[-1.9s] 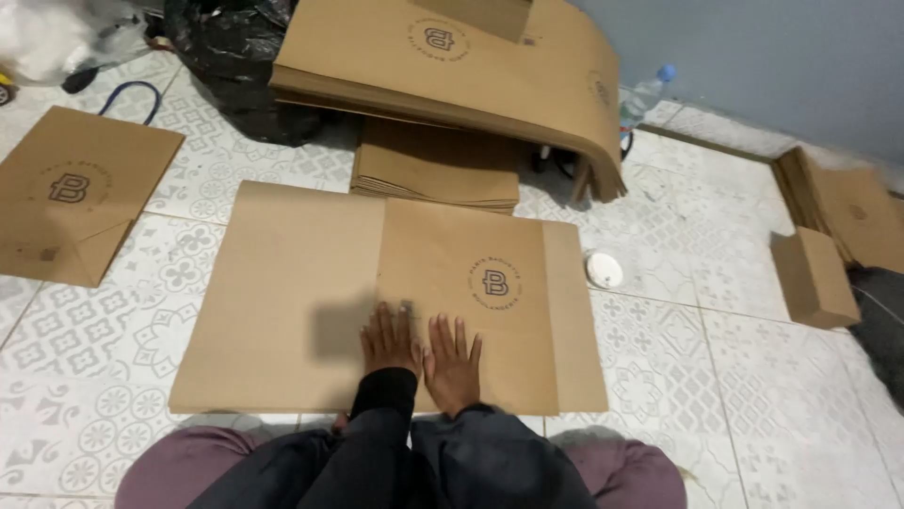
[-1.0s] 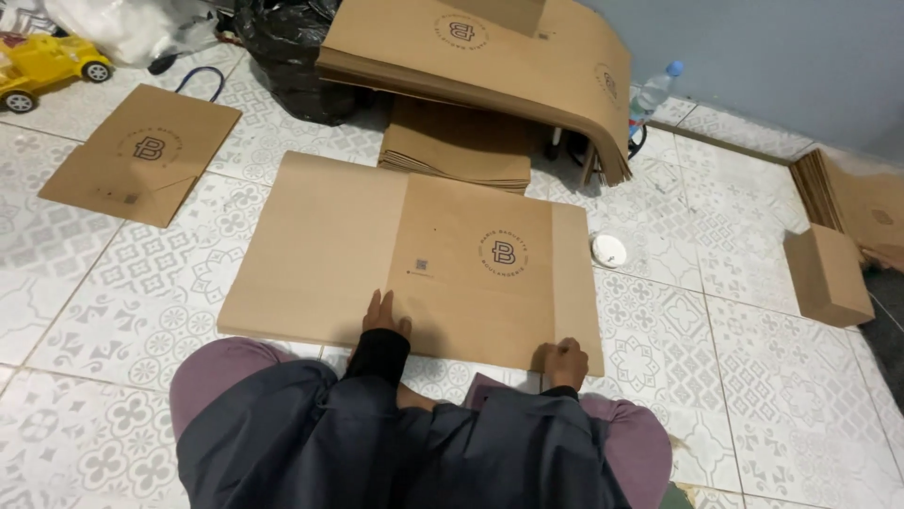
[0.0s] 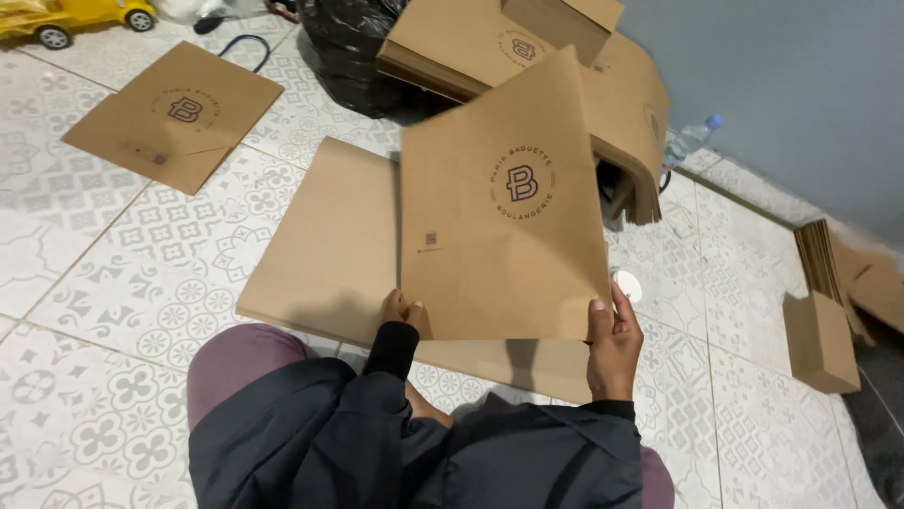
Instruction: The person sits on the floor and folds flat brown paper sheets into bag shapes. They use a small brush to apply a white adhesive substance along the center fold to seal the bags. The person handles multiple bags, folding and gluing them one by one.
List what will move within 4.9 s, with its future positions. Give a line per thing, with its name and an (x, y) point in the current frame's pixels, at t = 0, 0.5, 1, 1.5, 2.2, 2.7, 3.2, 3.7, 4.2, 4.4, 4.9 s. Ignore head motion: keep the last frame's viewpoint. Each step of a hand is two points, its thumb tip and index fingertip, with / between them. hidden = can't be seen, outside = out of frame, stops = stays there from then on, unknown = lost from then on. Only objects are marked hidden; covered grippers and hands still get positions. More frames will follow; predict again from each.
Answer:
folded brown paper bag with logo: (497, 215) (483, 264) (482, 264) (490, 270) (504, 203) (505, 173) (507, 141) (500, 157) (509, 152) stops
left hand: (418, 298)/(398, 287) (407, 309)/(399, 290) (400, 318)/(413, 282) (393, 338)/(394, 305) (415, 237)/(407, 216) (405, 186)/(402, 195) (433, 115)/(419, 118) (444, 156)/(426, 138) (437, 189)/(416, 158) (427, 235)/(409, 211) (438, 341)/(434, 303)
right hand: (600, 302)/(613, 279) (574, 328)/(583, 317) (542, 373)/(543, 373) (557, 371)/(557, 366) (568, 303)/(571, 297) (556, 260)/(564, 253) (554, 206)/(564, 201) (555, 196)/(565, 191) (565, 220)/(581, 214) (569, 262)/(582, 255) (592, 367)/(592, 367)

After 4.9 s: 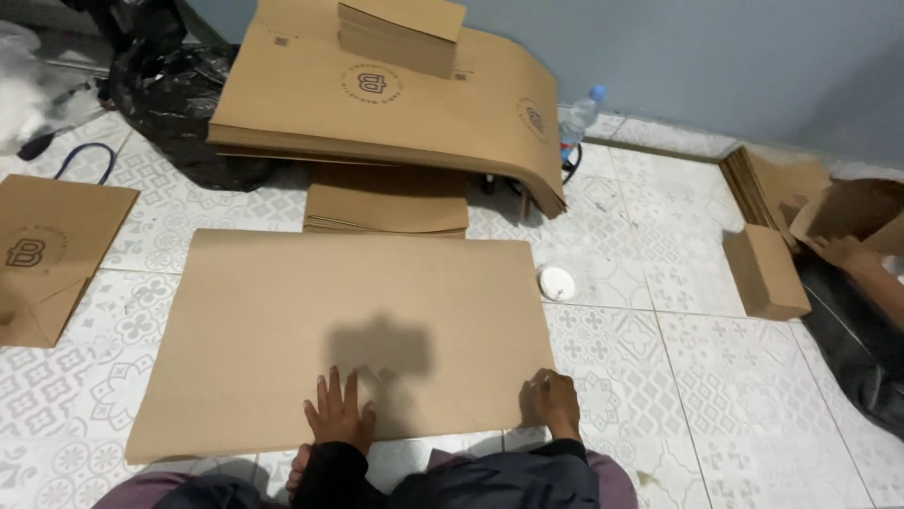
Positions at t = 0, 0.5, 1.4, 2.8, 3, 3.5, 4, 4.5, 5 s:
brown paper sheet with logo: (359, 332) (359, 332) (361, 322) (379, 316) (366, 318) (360, 326) (368, 326) stops
left hand: (370, 409)/(353, 372) (385, 438)/(390, 401) (391, 430)/(397, 397) (332, 379)/(332, 365) (304, 383)/(298, 367) (365, 370)/(352, 331) (376, 359)/(363, 329) stops
right hand: (537, 382)/(540, 379) (552, 394)/(553, 389) (549, 380)/(548, 379) (440, 338)/(456, 308) (412, 337)/(429, 304) (395, 341)/(405, 310) (394, 341)/(408, 310) stops

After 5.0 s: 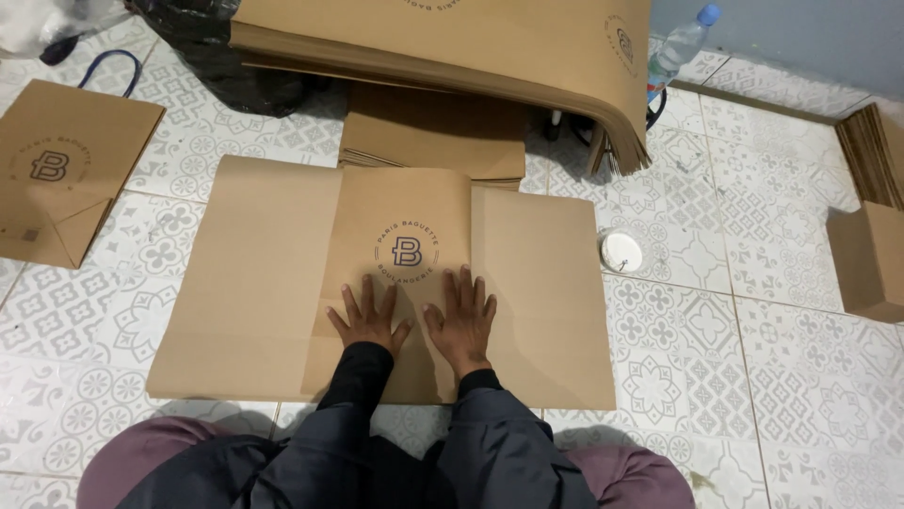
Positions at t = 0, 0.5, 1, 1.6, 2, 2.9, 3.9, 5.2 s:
brown paper sheet with logo: (395, 283) (398, 284) (401, 283) (398, 287) (406, 290) (431, 295) (431, 300) (433, 303)
left hand: (407, 319)/(392, 288) (410, 319)/(395, 288) (411, 323)/(400, 289) (416, 326)/(400, 292) (419, 320)/(401, 286) (413, 274)/(401, 241) (407, 243)/(393, 204) (409, 251)/(395, 205)
right hand: (426, 306)/(446, 274) (430, 305)/(449, 276) (432, 308)/(451, 279) (439, 337)/(462, 293) (443, 351)/(467, 310) (452, 232)/(469, 202) (449, 238)/(466, 212) (467, 226)/(481, 209)

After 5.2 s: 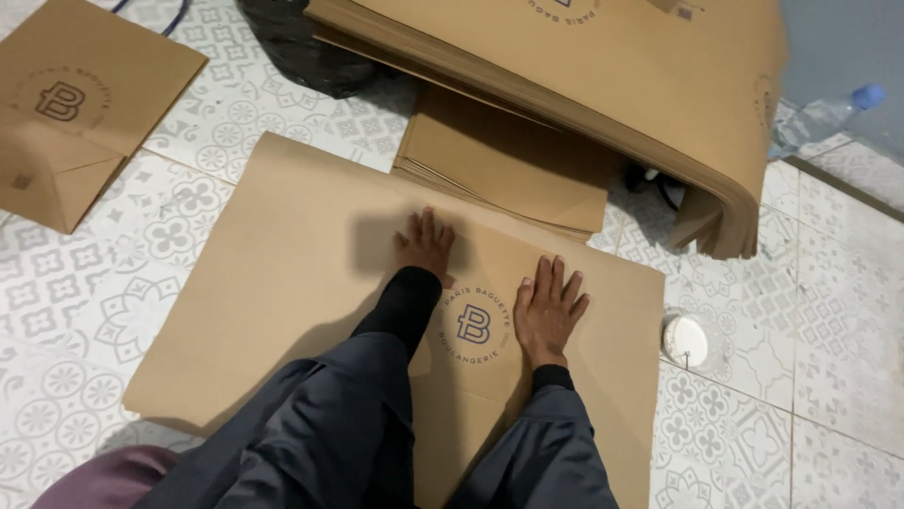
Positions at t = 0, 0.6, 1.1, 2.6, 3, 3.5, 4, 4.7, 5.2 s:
brown paper sheet with logo: (466, 353) (466, 351) (468, 356) (460, 351) (458, 343) (461, 328) stops
left hand: (451, 284)/(447, 228) (453, 297)/(447, 229) (453, 292)/(448, 228) (425, 371)/(421, 318) (426, 366)/(418, 314) (433, 354)/(418, 299) (430, 363)/(416, 303) (433, 379)/(416, 304) (431, 376)/(418, 304)
right hand: (529, 280)/(545, 261) (524, 281)/(548, 263) (525, 326)/(544, 298) (516, 394)/(533, 373) (519, 379)/(540, 355) (522, 358)/(541, 334) (522, 356)/(541, 330) (522, 361)/(540, 337) (518, 395)/(535, 374)

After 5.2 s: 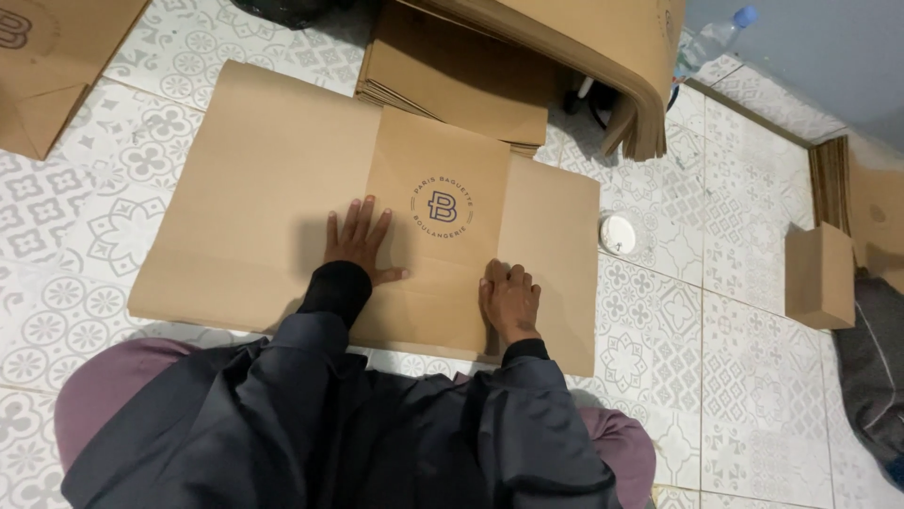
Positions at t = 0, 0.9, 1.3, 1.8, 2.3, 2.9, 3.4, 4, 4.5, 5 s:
brown paper sheet with logo: (431, 230) (431, 232) (432, 231) (431, 231) (429, 232) (460, 254) (466, 261) (464, 261) (476, 256) (477, 255)
left hand: (407, 273)/(389, 212) (411, 275)/(389, 212) (411, 276)/(390, 213) (409, 275)/(390, 212) (407, 275)/(385, 210) (355, 262)/(325, 225) (331, 232)/(308, 218) (355, 230)/(350, 241) (390, 234)/(391, 246) (367, 202)/(369, 212)
right hand: (483, 283)/(496, 266) (480, 344)/(490, 330) (481, 371)/(490, 362) (480, 380)/(486, 367) (483, 306)/(492, 312) (567, 339)/(581, 333) (396, 318)/(403, 286) (394, 314)/(392, 276) (402, 316)/(398, 283) (399, 310)/(396, 269)

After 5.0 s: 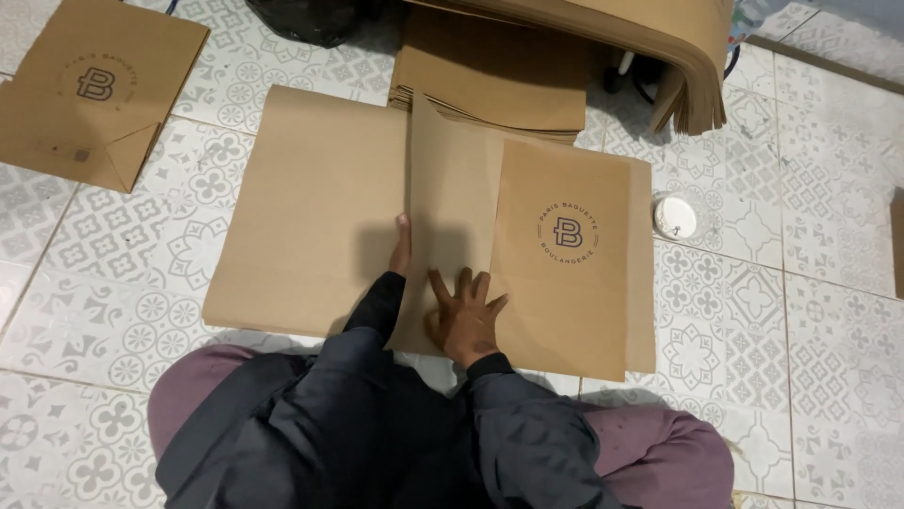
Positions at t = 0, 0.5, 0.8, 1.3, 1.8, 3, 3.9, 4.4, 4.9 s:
left hand: (400, 207)/(406, 216) (432, 214)/(439, 194) (444, 220)/(443, 198) (475, 245)/(459, 214) (480, 230)/(460, 190) (479, 182)/(468, 148) (480, 171)/(467, 142) stops
right hand: (438, 312)/(432, 271) (436, 312)/(435, 283) (438, 317)/(443, 290) (511, 259)/(503, 255) (498, 249)/(506, 237) (496, 251)/(503, 230) (498, 252)/(504, 231) (497, 253)/(504, 231) (499, 239)/(507, 215)

